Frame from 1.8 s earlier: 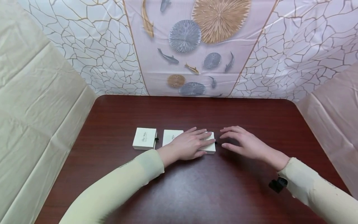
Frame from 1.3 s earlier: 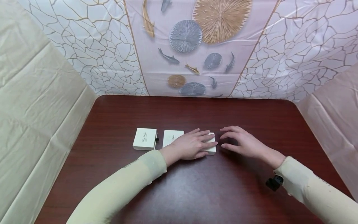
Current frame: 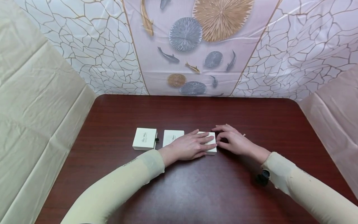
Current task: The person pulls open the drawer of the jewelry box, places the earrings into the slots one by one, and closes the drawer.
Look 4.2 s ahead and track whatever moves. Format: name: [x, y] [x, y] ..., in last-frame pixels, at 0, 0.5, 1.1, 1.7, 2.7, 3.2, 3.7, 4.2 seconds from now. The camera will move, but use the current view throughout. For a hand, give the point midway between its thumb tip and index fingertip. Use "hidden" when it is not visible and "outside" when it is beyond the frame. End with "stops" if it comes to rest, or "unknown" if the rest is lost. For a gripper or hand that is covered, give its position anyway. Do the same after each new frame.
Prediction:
right hand: [220, 144] [222, 144] [228, 144] [232, 144] [249, 134] [248, 134] [247, 134] [246, 134]

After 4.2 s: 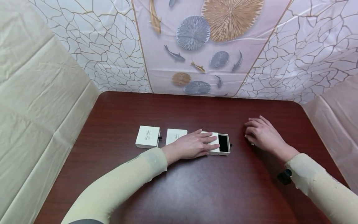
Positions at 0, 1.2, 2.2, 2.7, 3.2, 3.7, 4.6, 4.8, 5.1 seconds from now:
small stud earring: [246, 136] [241, 136] [223, 141] stops
right hand: [249, 135] [244, 135] [227, 140] [226, 141] [226, 140] [227, 139] [235, 136] [243, 136] [252, 139]

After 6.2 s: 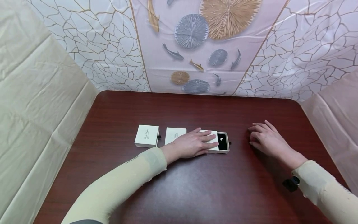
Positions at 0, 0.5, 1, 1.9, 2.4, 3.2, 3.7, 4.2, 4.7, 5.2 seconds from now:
small stud earring: hidden [249, 141] [240, 141] [224, 144] stops
right hand: [254, 142] [255, 141] [245, 142] [229, 144] [227, 145] [227, 144] [227, 143] [228, 143] [229, 141] [233, 142]

